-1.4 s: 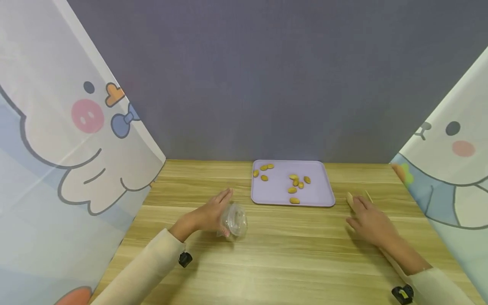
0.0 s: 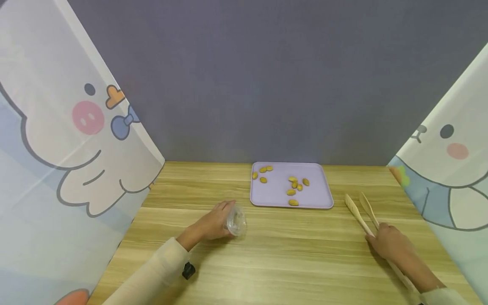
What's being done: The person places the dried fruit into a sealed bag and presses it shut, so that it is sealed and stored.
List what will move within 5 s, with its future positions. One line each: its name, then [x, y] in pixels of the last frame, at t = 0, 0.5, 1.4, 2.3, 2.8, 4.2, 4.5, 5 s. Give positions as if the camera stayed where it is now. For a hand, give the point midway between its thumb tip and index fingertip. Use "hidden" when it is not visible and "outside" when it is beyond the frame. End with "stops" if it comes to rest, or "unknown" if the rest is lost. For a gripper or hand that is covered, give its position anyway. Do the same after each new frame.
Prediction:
clear plastic jar: [236, 222] [237, 220] [252, 210] [263, 209] stops
cream tongs: [376, 233] [375, 221] [339, 198] [330, 198] [330, 199] [322, 197] [317, 201] [307, 211]
left hand: [233, 222] [231, 219] [252, 211] [264, 212] stops
right hand: [382, 242] [385, 224] [346, 200] [335, 202] [334, 203] [328, 200] [322, 204] [313, 211]

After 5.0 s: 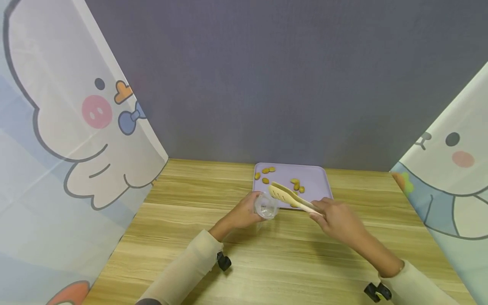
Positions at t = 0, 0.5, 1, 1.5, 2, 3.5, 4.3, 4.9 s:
cream tongs: [309, 208] [303, 210] [304, 207] [311, 204] [316, 208] [319, 213] [319, 209] [316, 201]
right hand: [314, 213] [308, 215] [309, 213] [316, 210] [323, 214] [327, 221] [326, 215] [323, 208]

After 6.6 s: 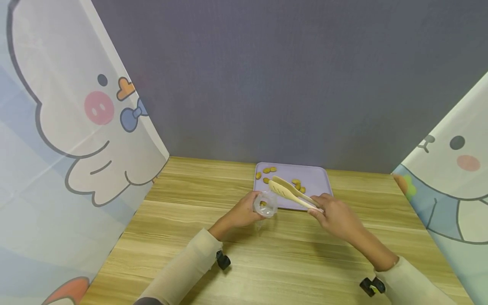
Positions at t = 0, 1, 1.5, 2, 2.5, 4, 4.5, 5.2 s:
cream tongs: [306, 202] [317, 205] [317, 206] [318, 206] [318, 206] [316, 203] [312, 206] [309, 210]
right hand: [312, 208] [325, 212] [326, 213] [325, 213] [326, 213] [324, 209] [319, 211] [316, 217]

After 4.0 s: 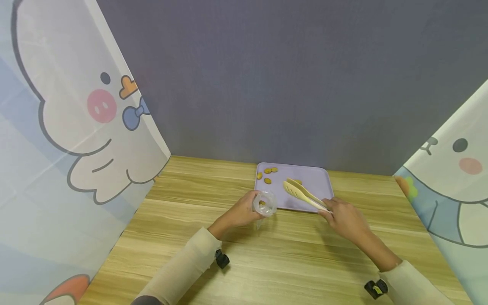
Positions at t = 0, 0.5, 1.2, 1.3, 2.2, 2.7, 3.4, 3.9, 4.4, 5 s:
cream tongs: [318, 204] [314, 207] [310, 211] [310, 211] [312, 212] [314, 208] [322, 203] stops
right hand: [325, 210] [321, 212] [317, 218] [317, 218] [318, 218] [320, 215] [330, 210] [334, 210] stops

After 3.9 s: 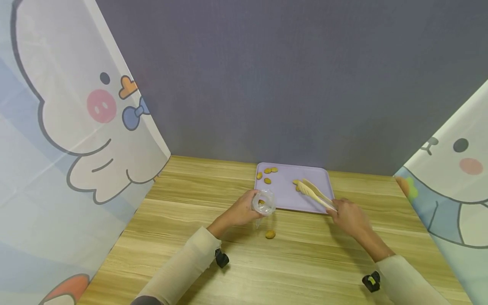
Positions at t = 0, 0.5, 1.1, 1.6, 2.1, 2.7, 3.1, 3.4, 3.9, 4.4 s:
cream tongs: [325, 202] [325, 204] [325, 203] [324, 201] [322, 202] [315, 202] [308, 205] [304, 208] [302, 209] [305, 206]
right hand: [334, 210] [334, 212] [333, 212] [332, 210] [329, 208] [322, 208] [314, 212] [310, 214] [307, 216] [311, 212]

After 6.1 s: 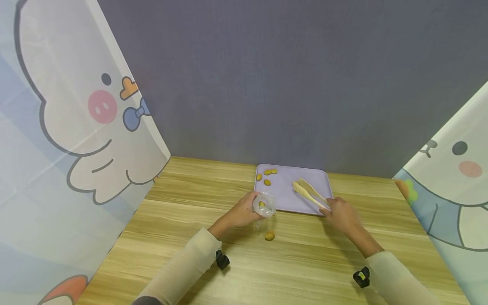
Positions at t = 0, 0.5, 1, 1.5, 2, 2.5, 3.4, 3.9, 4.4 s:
cream tongs: [319, 202] [319, 202] [319, 201] [318, 201] [318, 201] [316, 202] [308, 208] [305, 210] [303, 212]
right hand: [327, 209] [327, 210] [326, 211] [326, 209] [325, 209] [324, 210] [314, 214] [311, 217] [309, 218]

